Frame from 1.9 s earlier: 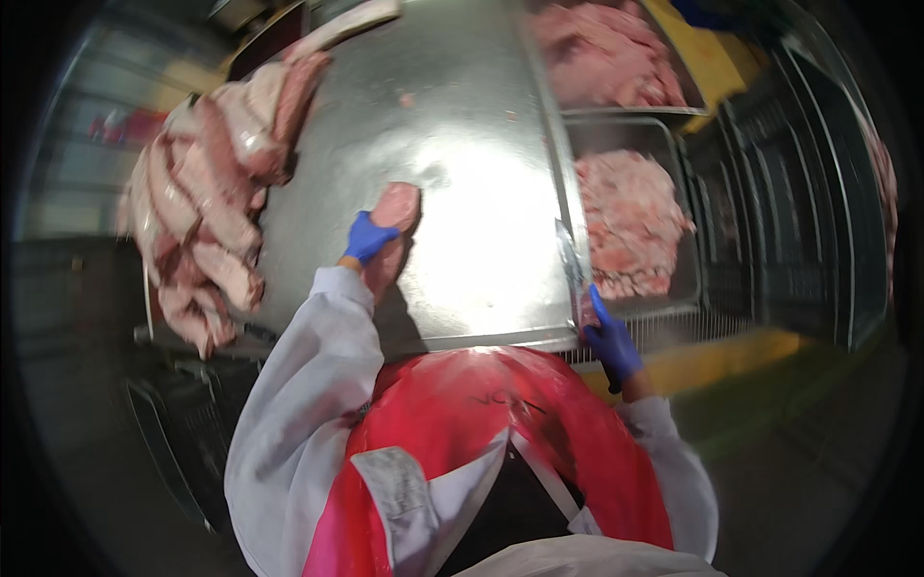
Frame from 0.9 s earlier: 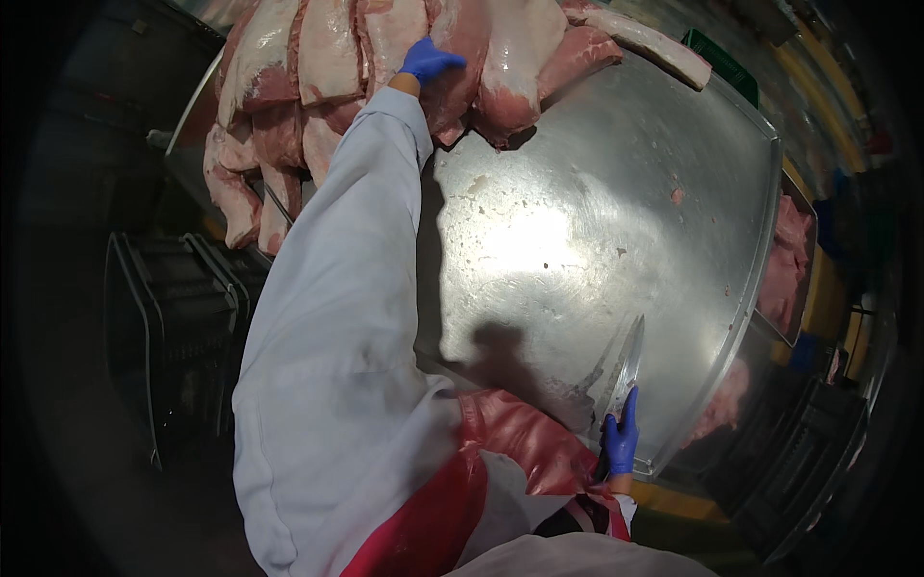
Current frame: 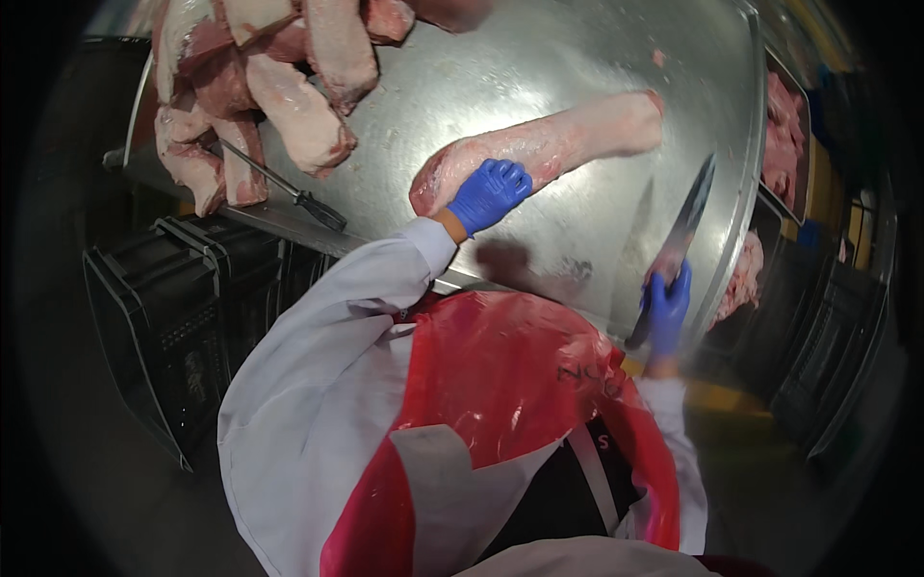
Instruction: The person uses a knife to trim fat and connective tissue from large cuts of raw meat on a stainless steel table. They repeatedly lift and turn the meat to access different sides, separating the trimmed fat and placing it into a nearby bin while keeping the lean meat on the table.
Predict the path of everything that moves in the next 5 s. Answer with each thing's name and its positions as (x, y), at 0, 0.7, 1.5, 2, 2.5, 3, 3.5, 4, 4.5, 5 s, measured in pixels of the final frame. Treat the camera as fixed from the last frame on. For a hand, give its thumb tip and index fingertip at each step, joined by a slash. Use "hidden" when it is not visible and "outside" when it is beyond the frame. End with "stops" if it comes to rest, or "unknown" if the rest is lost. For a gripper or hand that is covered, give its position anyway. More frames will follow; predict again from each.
large black-handled knife: (676, 245) (670, 256) (644, 144) (635, 142) (626, 140) (604, 169) (575, 328) (674, 310) (634, 158) (577, 207)
long fat-covered pork loin: (534, 149) (549, 173) (557, 160) (557, 167) (544, 146) (539, 163) (550, 154) (516, 164) (522, 172) (541, 179)
long strip of meat trimming: hidden hidden hidden hidden hidden hidden hidden hidden (548, 111) (566, 151)
left hand: (514, 195)/(518, 185) (583, 120)/(535, 68) (606, 104)/(599, 51) (609, 109)/(610, 64) (583, 113)/(572, 64) (579, 134)/(574, 85) (598, 145)/(572, 87) (533, 134)/(534, 134) (555, 120)/(539, 126) (585, 120)/(575, 118)
right hand: (655, 272)/(677, 249) (669, 247)/(675, 234) (644, 147)/(651, 125) (622, 82)/(619, 62) (628, 154)/(634, 122) (602, 179)/(611, 140) (583, 355)/(597, 317) (662, 336)/(688, 304) (628, 171)/(638, 128) (583, 213)/(555, 173)

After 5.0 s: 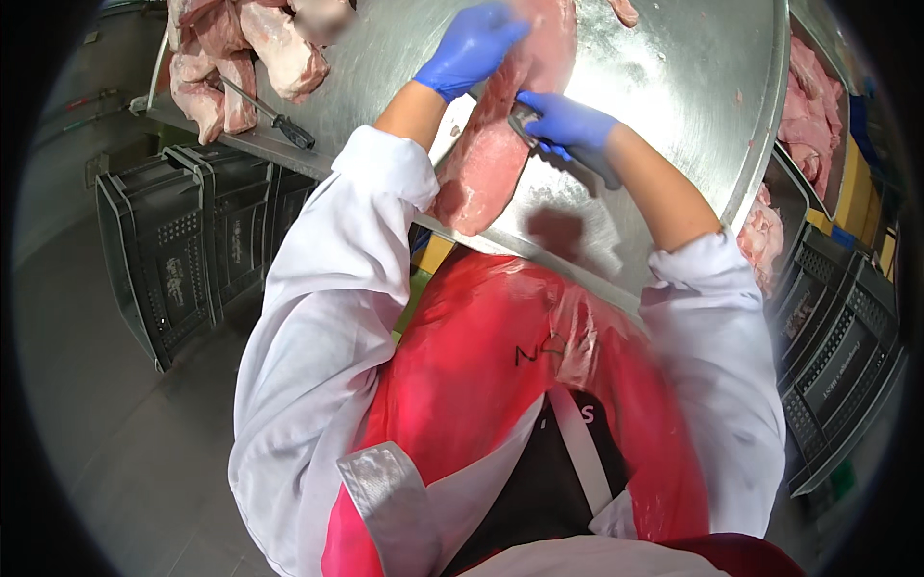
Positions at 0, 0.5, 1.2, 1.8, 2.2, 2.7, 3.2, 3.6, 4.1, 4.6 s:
large black-handled knife: (531, 127) (525, 252) (462, 190) (574, 65) (696, 168) (674, 195) (669, 221) (689, 213) (708, 88) (674, 62)
long fat-covered pork loin: (513, 108) (499, 104) (483, 92) (483, 92) (483, 92) (483, 92) (483, 82) (587, 112) (588, 137) (642, 159)
small meat scrap: (624, 10) (624, 10) (624, 10) (586, 58) (561, 90) hidden hidden hidden hidden hidden
long strip of meat trimming: (505, 61) (412, 156) (188, 264) hidden hidden hidden hidden hidden hidden hidden
left hand: (521, 26)/(516, 28) (413, 0)/(419, 15) (93, 321)/(89, 289) (432, 198)/(417, 168) (576, 135)/(582, 115) (341, 227)/(319, 215) (447, 139)/(458, 138) (545, 118)/(568, 68) (544, 192)/(526, 132) (560, 210)/(564, 172)
right hand: (536, 132)/(510, 92) (528, 251)/(507, 203) (479, 202)/(467, 173) (582, 77)/(575, 76) (686, 193)/(680, 170) (665, 221)/(653, 207) (653, 248)/(648, 236) (672, 231)/(670, 226) (696, 97)/(707, 91) (672, 75)/(677, 42)

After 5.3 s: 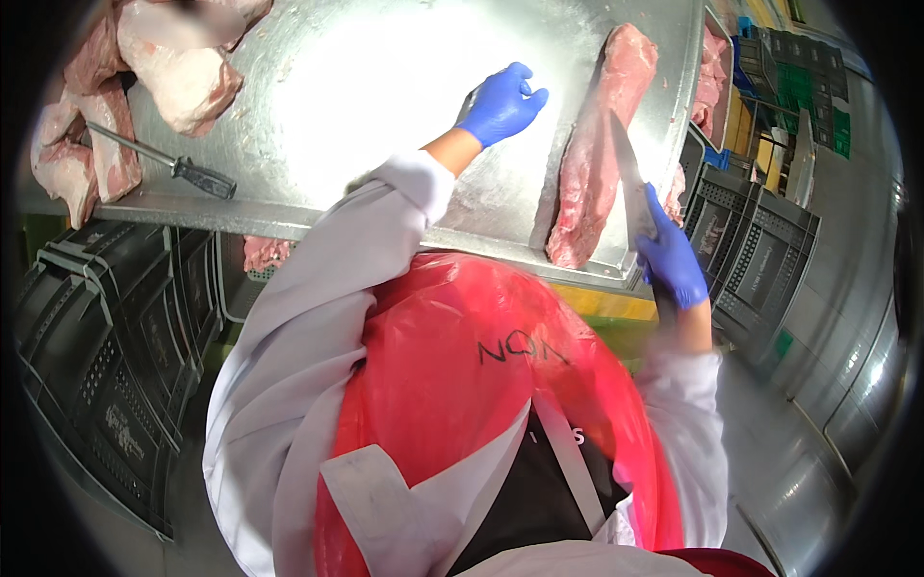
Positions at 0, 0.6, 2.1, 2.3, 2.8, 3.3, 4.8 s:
large black-handled knife: (638, 213) (624, 92) (613, 252) (654, 203) (593, 184) (586, 180) (565, 171)
thin strip of meat trimming: hidden hidden (550, 103) (529, 84) (559, 131) (586, 151) hidden
left hand: (547, 94)/(527, 76) (597, 82)/(580, 90) (556, 74)/(542, 72) (578, 117)/(559, 98) (564, 114)/(555, 118) (600, 134)/(593, 135) (471, 235)/(464, 216)
right hand: (642, 236)/(651, 183) (616, 114)/(639, 80) (625, 288)/(632, 240) (644, 236)/(666, 197) (605, 210)/(598, 166) (596, 197)/(588, 153) (568, 192)/(575, 145)

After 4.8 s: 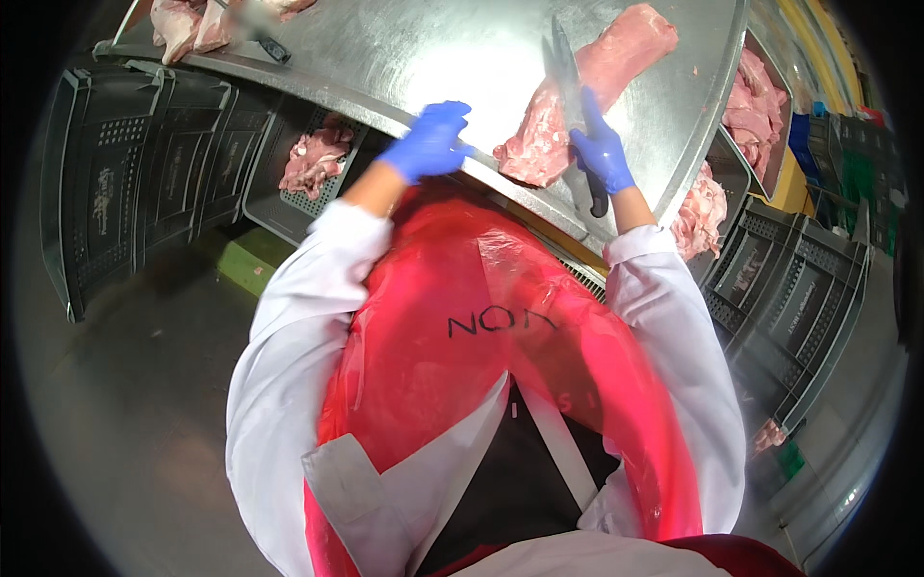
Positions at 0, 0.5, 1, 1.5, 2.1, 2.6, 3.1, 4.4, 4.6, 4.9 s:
large black-handled knife: (575, 113) (508, 103) (450, 133) (625, 151) (675, 233) (673, 223) (667, 220) (613, 98) (583, 128) (574, 131)
long fat-covered pork loin: (580, 89) (580, 89) (580, 89) (569, 53) (521, 75) (564, 100) (518, 49) (491, 62) stops
small pink meat trimming: hidden (483, 122) (344, 68) hidden hidden hidden hidden hidden hidden hidden
long strip of fat and membrane: hidden hidden hidden hidden hidden hidden hidden (650, 99) (634, 85) (626, 80)
left hand: (465, 144)/(463, 124) (475, 100)/(473, 97) (314, 80)/(320, 65) (565, 83)/(575, 32) (517, 85)/(509, 83) (615, 98)/(621, 94) (594, 33)/(587, 23) (651, 97)/(647, 88) (649, 100)/(643, 91) (669, 99)/(662, 87)
right hand: (575, 132)/(587, 91) (507, 114)/(521, 77) (458, 161)/(466, 115) (606, 174)/(650, 147) (661, 252)/(692, 232) (656, 240)/(686, 223) (647, 241)/(680, 223) (596, 114)/(593, 111) (574, 155)/(576, 142) (559, 148)/(559, 139)

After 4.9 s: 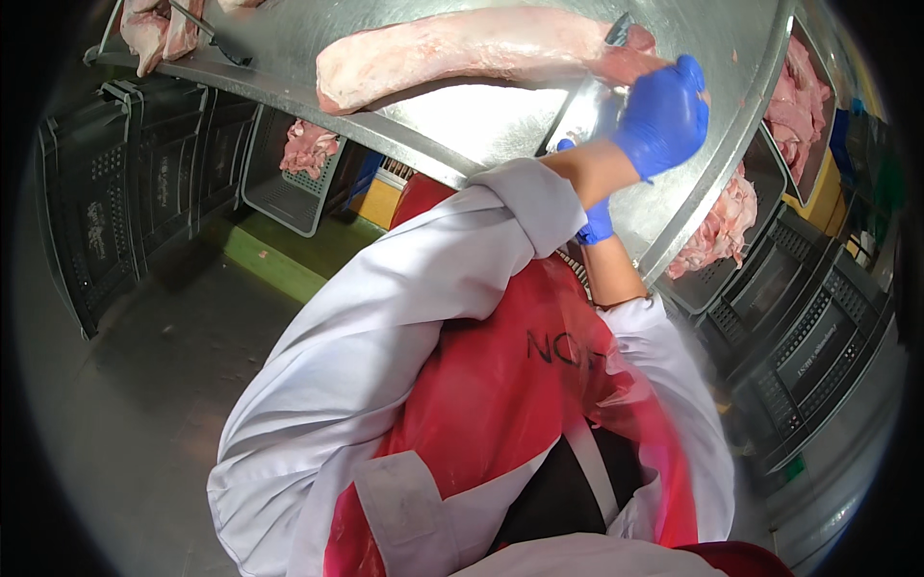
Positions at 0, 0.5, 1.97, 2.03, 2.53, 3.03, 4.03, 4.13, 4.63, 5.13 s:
large black-handled knife: (582, 118) (566, 72) (459, 120) (497, 97) (408, 124) (591, 127) (598, 125) (602, 128) (654, 136) (750, 178)
long strip of fat and membrane: (642, 68) (646, 61) (636, 76) (507, 42) hidden hidden (628, 155) (636, 151) (631, 165) (626, 179)
small fatty meat offcut: hidden hidden hidden hidden hidden hidden hidden (587, 108) (274, 74) hidden
left hand: (699, 98)/(691, 82) (725, 111)/(716, 93) (831, 268)/(819, 208) (789, 157)/(760, 102) unknown
right hand: (563, 139)/(564, 128) (550, 80)/(572, 59) (453, 142)/(476, 95) (481, 128)/(509, 79) (424, 140)/(425, 82) (581, 157)/(626, 114) (597, 161)/(612, 120) (603, 158)/(618, 118) (644, 156)/(669, 125) (728, 191)/(768, 183)

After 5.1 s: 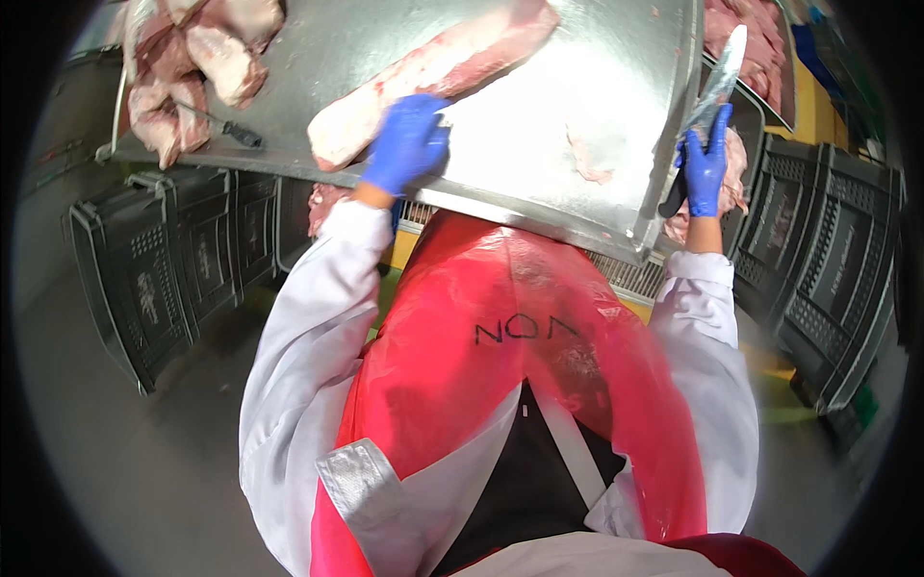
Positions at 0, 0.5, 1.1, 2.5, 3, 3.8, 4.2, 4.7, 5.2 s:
large black-handled knife: (703, 113) (771, 294) (486, 74) (454, 200) (461, 59) (427, 72) (530, 124) (461, 72) (418, 96)
long fat-covered pork loin: (430, 75) (430, 75) (426, 75) (404, 79) (421, 62) stops
long strip of fat and membrane: (585, 156) (643, 135) hidden hidden hidden hidden hidden hidden hidden
small bit of fat: hidden hidden hidden hidden hidden hidden hidden (393, 78) (402, 60)
left hand: (442, 131)/(441, 110) (646, 134)/(639, 124) (337, 116)/(325, 105) (354, 107)/(344, 96) (423, 54)/(405, 56) (404, 39)/(397, 44) (441, 88)/(414, 73) (402, 80)/(400, 78) (405, 65)/(409, 64)
right hand: (688, 133)/(722, 109) (756, 289)/(790, 297) (493, 101)/(513, 53) (463, 217)/(471, 166) (457, 72)/(480, 26) (436, 96)/(437, 49) (542, 152)/(545, 105) (457, 89)/(468, 42) (426, 107)/(416, 64)

